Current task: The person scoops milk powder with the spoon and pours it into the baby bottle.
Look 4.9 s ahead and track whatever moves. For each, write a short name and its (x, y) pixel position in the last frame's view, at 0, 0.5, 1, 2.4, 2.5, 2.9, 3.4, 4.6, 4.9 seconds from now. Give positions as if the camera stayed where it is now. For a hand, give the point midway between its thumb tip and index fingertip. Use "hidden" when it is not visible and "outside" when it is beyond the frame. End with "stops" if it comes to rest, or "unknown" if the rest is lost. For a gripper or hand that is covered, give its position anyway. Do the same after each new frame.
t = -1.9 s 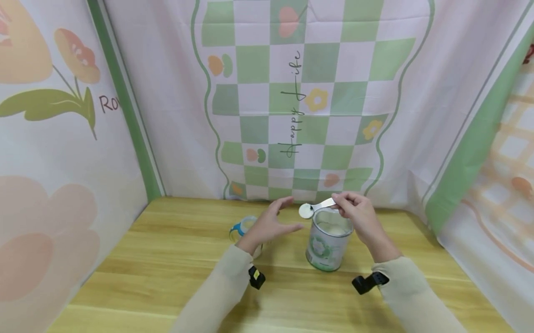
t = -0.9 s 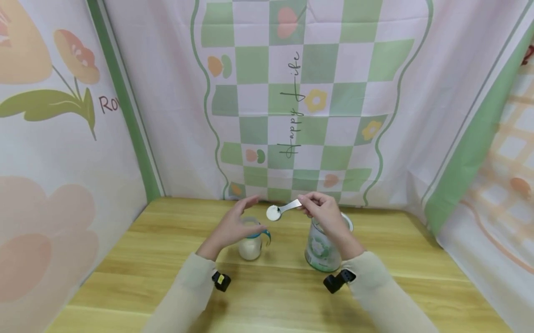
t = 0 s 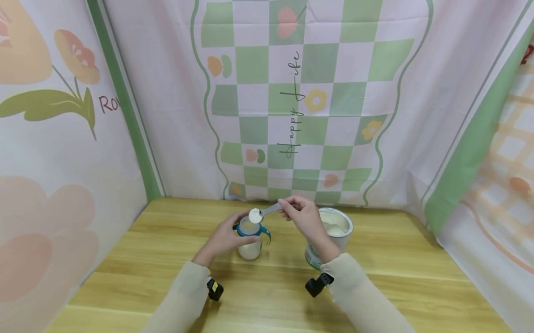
metal measuring spoon: (267, 211) (263, 215) (260, 218) (261, 227) (261, 227) (262, 227) (261, 227) (261, 220) (264, 219)
right hand: (290, 203) (286, 206) (281, 212) (278, 232) (278, 233) (279, 234) (279, 234) (281, 222) (285, 217)

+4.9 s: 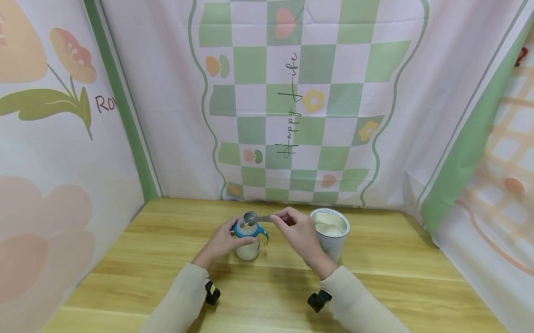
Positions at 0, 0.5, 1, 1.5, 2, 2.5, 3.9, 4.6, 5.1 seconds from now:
metal measuring spoon: (262, 219) (271, 216) (280, 214) (297, 207) (318, 205) (335, 207) (336, 222) (330, 222) (325, 223)
left hand: (263, 226) (263, 227) (264, 224) (271, 217) (286, 211) (308, 214) (334, 223) (340, 225) (341, 227)
right hand: (283, 218) (293, 212) (304, 210) (321, 205) (344, 201) (359, 204) (352, 218) (344, 216) (340, 219)

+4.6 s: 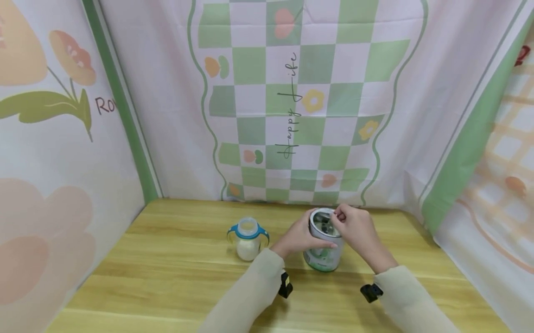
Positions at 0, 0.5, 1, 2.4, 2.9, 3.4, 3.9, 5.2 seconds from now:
metal measuring spoon: (330, 222) (326, 223) (323, 223) (329, 221) (334, 218) (335, 217) (335, 218) (340, 215)
right hand: (345, 216) (340, 218) (335, 222) (346, 214) (356, 211) (358, 211) (359, 212) (366, 209)

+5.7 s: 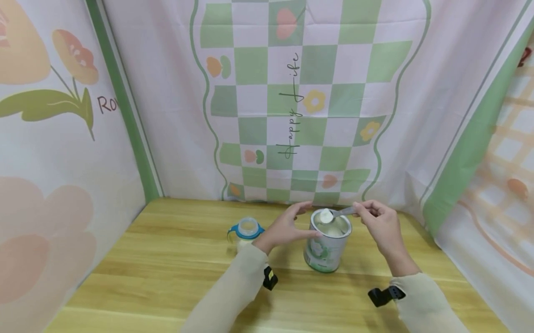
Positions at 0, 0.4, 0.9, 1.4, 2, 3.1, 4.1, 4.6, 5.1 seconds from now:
metal measuring spoon: (338, 214) (332, 211) (318, 209) (299, 210) (279, 210) (262, 215) (257, 222) (258, 226) (259, 228)
left hand: (327, 217) (321, 215) (308, 209) (289, 206) (270, 210) (262, 227) stops
right hand: (365, 207) (359, 204) (344, 202) (324, 202) (303, 203) (287, 208) (275, 219) (274, 229) (275, 235)

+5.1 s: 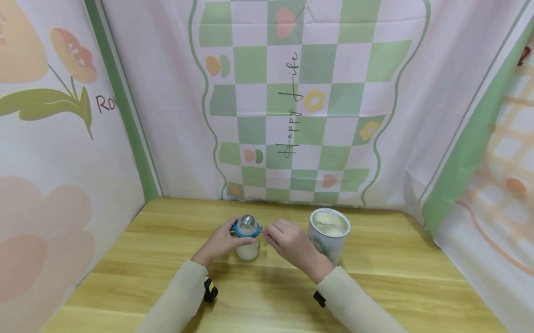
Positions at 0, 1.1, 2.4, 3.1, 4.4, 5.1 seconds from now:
metal measuring spoon: (258, 228) (259, 227) (262, 219) (271, 216) (315, 205) (337, 213)
left hand: (261, 226) (261, 227) (261, 227) (266, 225) (298, 215) (323, 220)
right hand: (274, 235) (276, 233) (283, 219) (293, 212) (340, 199) (362, 206)

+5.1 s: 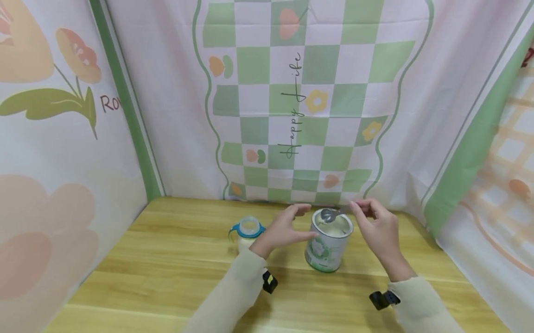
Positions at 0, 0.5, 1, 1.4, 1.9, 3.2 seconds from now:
metal measuring spoon: (340, 213) (340, 222) (340, 227) stops
left hand: (325, 220) (331, 223) (339, 225) (341, 226) unknown
right hand: (364, 206) (361, 214) (355, 219) (352, 221) (354, 221) (356, 214)

